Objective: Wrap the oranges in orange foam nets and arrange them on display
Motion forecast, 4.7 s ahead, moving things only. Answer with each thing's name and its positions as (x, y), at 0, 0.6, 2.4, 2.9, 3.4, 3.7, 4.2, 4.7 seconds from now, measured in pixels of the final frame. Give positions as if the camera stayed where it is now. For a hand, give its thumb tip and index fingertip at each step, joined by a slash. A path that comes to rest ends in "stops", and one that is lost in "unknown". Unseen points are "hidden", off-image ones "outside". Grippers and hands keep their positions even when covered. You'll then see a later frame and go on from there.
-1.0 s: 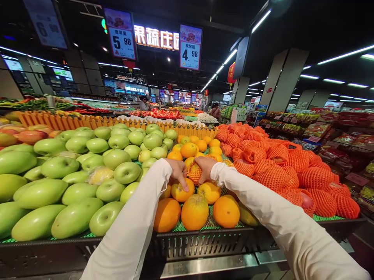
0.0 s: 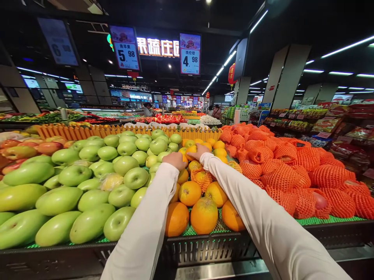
orange: (192, 152) (223, 159) (228, 177) stops
orange foam net: hidden hidden hidden hidden (135, 173) (228, 156) (230, 162) (225, 169)
left hand: (184, 163)/(180, 163) (202, 163)/(205, 162) unknown
right hand: (187, 154)/(197, 147) (217, 158)/(219, 149) unknown

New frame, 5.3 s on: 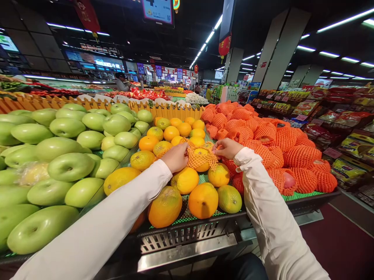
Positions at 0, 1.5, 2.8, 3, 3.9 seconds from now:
orange: (201, 159) (198, 141) (198, 142) (207, 133) (230, 123)
orange foam net: (201, 158) (199, 139) (198, 142) (207, 133) (230, 123)
left hand: (185, 157)/(188, 154) (193, 134)/(193, 137) (194, 135)/(189, 136) (195, 135)/(190, 132) (177, 127)/(161, 107)
right hand: (212, 151)/(213, 151) (205, 135)/(202, 131) (200, 134)/(196, 131) (203, 127)/(204, 126) (243, 108)/(225, 116)

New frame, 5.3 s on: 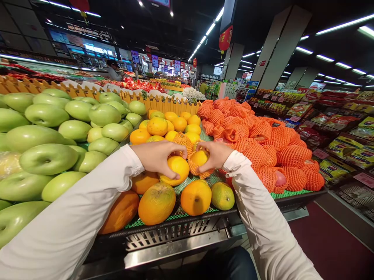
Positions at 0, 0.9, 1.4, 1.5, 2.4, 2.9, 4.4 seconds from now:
orange: (200, 162) (201, 169) (201, 169) (201, 169) (199, 169) (210, 169) (206, 171)
orange foam net: (200, 163) (201, 169) (201, 169) (201, 169) (199, 169) (210, 171) (206, 173)
left hand: (178, 176)/(183, 160) (179, 176)/(182, 162) (179, 176)/(183, 161) (179, 176)/(183, 161) (179, 176)/(184, 162) (179, 176)/(184, 161) (178, 145)/(179, 137)
right hand: (199, 173)/(197, 153) (215, 172)/(223, 168) (219, 168)/(219, 163) (220, 164)/(222, 159) (204, 181)/(190, 162) (211, 181)/(205, 161) (195, 155)/(198, 138)

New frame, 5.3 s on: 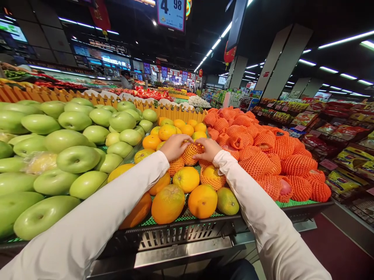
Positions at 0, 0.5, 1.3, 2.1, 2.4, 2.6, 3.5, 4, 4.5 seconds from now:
orange in foam net: (191, 154) (192, 154) (193, 139) (196, 140) (194, 137) (196, 136) (196, 153) (193, 155) (191, 156)
left hand: (189, 143)/(192, 143) (190, 156)/(188, 146) (185, 146)/(186, 128) (194, 147)/(191, 131) (195, 141)/(190, 125) (199, 144)/(191, 124) (196, 165)/(198, 147) (196, 159)/(190, 144) (179, 152)/(176, 139)
right hand: (193, 157)/(194, 145) (205, 166)/(206, 147) (199, 134)/(203, 136) (203, 126)/(204, 136) (206, 134)/(201, 137) (205, 135)/(202, 136) (207, 163)/(209, 148) stops

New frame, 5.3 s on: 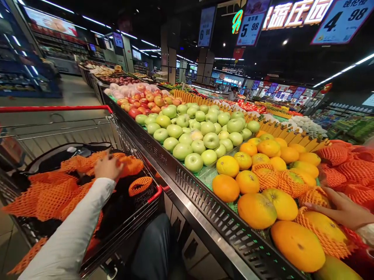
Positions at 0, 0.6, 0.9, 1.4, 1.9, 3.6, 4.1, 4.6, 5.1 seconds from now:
orange foam net: (126, 166) (345, 160) (319, 180) (302, 184) (323, 181) (306, 174) (289, 177) (298, 181) (294, 179)
greenish orange: hidden hidden hidden (270, 149) (287, 152) (294, 182) (285, 182) (298, 181) (297, 176)
left hand: (126, 164)/(118, 164) (314, 165)/(318, 158) (282, 162)/(292, 155) (272, 157)/(270, 142) (287, 160)/(286, 141) (304, 160)/(300, 160) (283, 171)/(281, 171) (313, 165)/(300, 163) (298, 167)/(290, 163)

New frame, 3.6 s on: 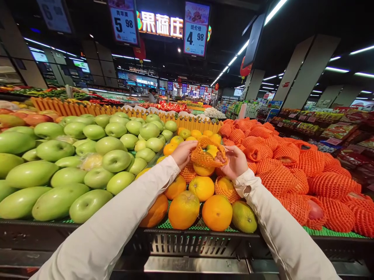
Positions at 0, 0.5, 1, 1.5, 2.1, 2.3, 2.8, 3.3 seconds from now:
orange foam net: (208, 153) (205, 158) (207, 160) (205, 160) (209, 148) (207, 148) (135, 112) (167, 122)
greenish orange: (204, 163) (204, 164) (207, 160) (205, 157) (208, 148) (205, 148) (134, 113) (167, 123)
left hand: (203, 144)/(202, 144) (200, 156)/(198, 157) (207, 145)/(203, 146) (203, 149)/(199, 149) (213, 166)/(205, 136) (211, 162)/(200, 126) (151, 116)/(114, 104) (174, 130)/(162, 110)
right hand: (222, 148)/(215, 150) (212, 157)/(211, 158) (215, 145)/(204, 147) (206, 160)/(209, 147) (220, 147)/(216, 147) (215, 147)/(218, 149) (193, 152)/(197, 147) (180, 159)/(187, 146)

